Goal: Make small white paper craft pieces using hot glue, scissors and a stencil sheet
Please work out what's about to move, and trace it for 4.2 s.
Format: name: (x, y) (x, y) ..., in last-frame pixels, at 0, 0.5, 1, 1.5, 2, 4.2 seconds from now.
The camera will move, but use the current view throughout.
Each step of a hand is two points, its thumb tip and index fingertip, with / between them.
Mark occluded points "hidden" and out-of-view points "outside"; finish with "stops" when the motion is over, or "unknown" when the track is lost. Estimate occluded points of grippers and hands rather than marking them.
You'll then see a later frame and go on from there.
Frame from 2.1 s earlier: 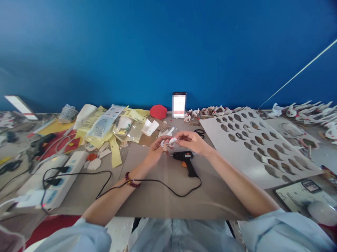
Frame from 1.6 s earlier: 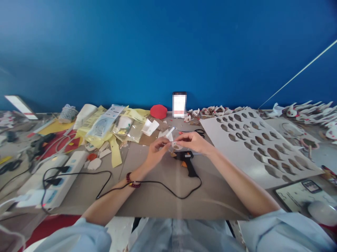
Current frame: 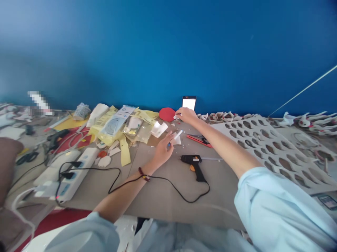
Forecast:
small white paper craft piece: (177, 117) (176, 116) (175, 117) (173, 124) stops
black hot glue gun: (194, 162) (194, 162) (194, 162) (194, 162) (196, 161) (119, 176)
white stencil sheet with cutouts: (263, 149) (263, 149) (263, 149) (263, 149) (263, 149) (283, 158)
left hand: (172, 144)/(176, 135) (172, 145)/(178, 137) (172, 144)/(177, 137) (171, 142)/(173, 131) (173, 143)/(177, 138) (162, 219)/(167, 214)
right hand: (177, 115)/(175, 116) (176, 115)/(176, 115) (175, 115)/(173, 116) (178, 118)/(176, 117) (192, 168)/(190, 148) (223, 148)/(223, 141)

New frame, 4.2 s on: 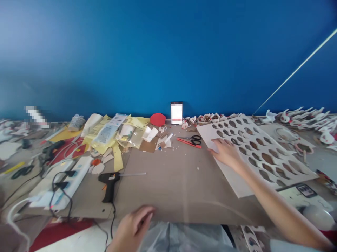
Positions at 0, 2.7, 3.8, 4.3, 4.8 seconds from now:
white stencil sheet with cutouts: (250, 153) (232, 175) (184, 181) (183, 176) (175, 180)
left hand: (151, 220)/(156, 215) (152, 178)/(155, 164) (134, 207)/(132, 188) (122, 205)/(120, 188) (129, 207)/(125, 191)
right hand: (209, 148)/(210, 141) (286, 157)/(292, 152) (252, 181)/(249, 178) unknown

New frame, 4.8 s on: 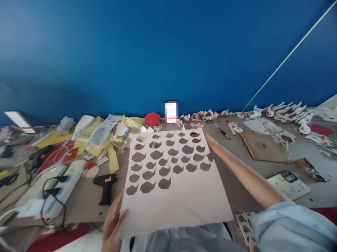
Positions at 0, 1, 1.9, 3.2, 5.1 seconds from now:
white stencil sheet with cutouts: (173, 176) hidden (179, 180) (187, 168) (187, 168)
black-handled scissors: (203, 132) (203, 132) (203, 132) (201, 130) (205, 125)
red pencil: (176, 139) (176, 139) (176, 139) (192, 130) (193, 127)
blue and white craft knife: (163, 138) (163, 138) (170, 129) stops
right hand: (194, 140)/(191, 138) (187, 135)/(183, 135) (174, 130)/(172, 128) (201, 132)/(200, 131) unknown

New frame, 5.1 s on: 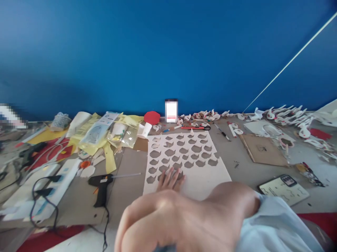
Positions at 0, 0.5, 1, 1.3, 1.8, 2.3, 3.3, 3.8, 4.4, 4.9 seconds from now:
left hand: (182, 191)/(185, 176) (183, 194)/(185, 176) (182, 194)/(185, 176) (186, 198)/(186, 176) (187, 197)/(187, 178) (188, 196)/(187, 178) (189, 197)/(188, 178) (189, 195)/(188, 178) (186, 194)/(186, 179) (185, 194)/(185, 179)

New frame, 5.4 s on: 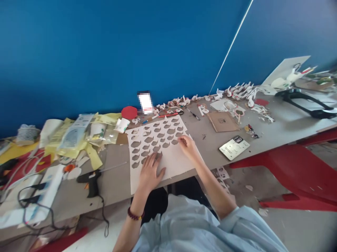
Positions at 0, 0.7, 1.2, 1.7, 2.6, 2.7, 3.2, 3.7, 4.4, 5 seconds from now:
white stencil sheet with cutouts: (161, 150) (161, 150) (161, 150) (161, 150) (161, 150) (161, 150) (161, 150) (161, 150) (166, 148) (166, 145)
black and clear pen: (193, 114) (193, 114) (193, 114) (193, 114) (195, 112) (194, 124) (186, 187) (242, 156) (189, 151) (183, 143)
left hand: (163, 168)/(161, 155) (162, 168)/(164, 157) (162, 168)/(163, 156) (162, 168)/(164, 156) (157, 170)/(158, 164) (161, 171)/(161, 163) (175, 203)/(173, 199) (135, 208)/(137, 220) (172, 171)/(174, 162) (160, 139)/(160, 138)
right hand: (180, 141)/(177, 140) (180, 123)/(178, 123) (173, 115)/(171, 114) (170, 113)/(167, 112) (191, 116)/(192, 119) (188, 127)/(189, 128) (172, 183)/(170, 188) (218, 147)/(212, 146) (177, 146)/(176, 146) (171, 139)/(176, 144)

